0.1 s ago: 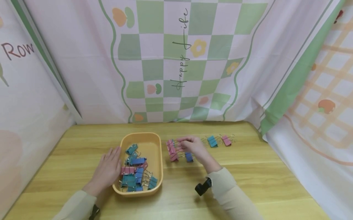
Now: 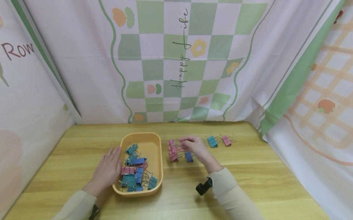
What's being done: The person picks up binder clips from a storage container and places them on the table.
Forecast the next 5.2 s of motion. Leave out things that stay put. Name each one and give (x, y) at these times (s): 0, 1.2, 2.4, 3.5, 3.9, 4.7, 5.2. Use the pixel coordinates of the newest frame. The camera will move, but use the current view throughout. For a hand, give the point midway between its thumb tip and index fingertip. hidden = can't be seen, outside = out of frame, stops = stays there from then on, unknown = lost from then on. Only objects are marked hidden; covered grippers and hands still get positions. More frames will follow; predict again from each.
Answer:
pink binder clip: (172, 147) (200, 146) (203, 152) stops
right hand: (188, 141) (217, 143) (219, 149) (220, 148) (223, 141) (194, 127) (168, 134)

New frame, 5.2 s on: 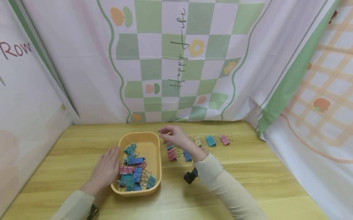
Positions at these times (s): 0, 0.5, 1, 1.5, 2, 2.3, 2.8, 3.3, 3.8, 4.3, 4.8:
blue binder clip: (137, 161) (137, 161) (137, 161) (136, 161) (137, 160) (141, 158) (148, 152) (162, 148) (181, 142) (201, 139) (212, 142)
right hand: (166, 134) (149, 143) (143, 152) (142, 155) (143, 155) (147, 151) (157, 143) (172, 139) (193, 133) (215, 133) (228, 139)

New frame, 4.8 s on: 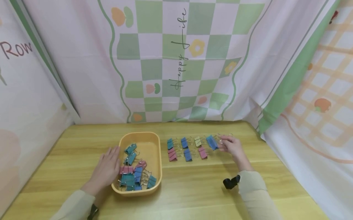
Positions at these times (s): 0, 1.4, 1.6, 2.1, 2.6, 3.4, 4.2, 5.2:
blue binder clip: (212, 142) (217, 151) stops
right hand: (229, 139) (233, 147) (235, 145) (232, 132) (211, 125) (172, 137) (143, 154) (134, 162)

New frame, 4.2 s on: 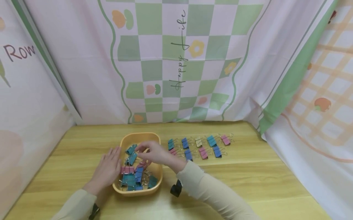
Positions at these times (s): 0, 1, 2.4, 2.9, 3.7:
pink binder clip: (127, 170) (128, 170) (145, 158) (158, 151) (184, 139)
right hand: (144, 154) (135, 162) (153, 146) (166, 139) (195, 128)

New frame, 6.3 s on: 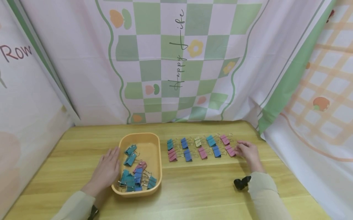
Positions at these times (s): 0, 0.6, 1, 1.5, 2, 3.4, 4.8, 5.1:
teal binder clip: (130, 182) (130, 182) (130, 182) (130, 182) (130, 182) (131, 183) (135, 177) (138, 173)
right hand: (245, 143) (242, 128) (223, 121) (192, 124) (162, 141) (133, 176) (142, 170) (145, 167)

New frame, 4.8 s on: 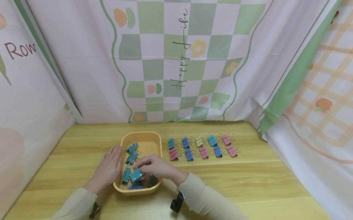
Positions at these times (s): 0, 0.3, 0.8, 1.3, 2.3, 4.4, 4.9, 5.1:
teal binder clip: (136, 175) (140, 172) (151, 165) (164, 163) (176, 170) stops
right hand: (143, 169) (147, 165) (159, 159) (174, 157) (188, 162) (177, 144) (158, 154) (150, 158)

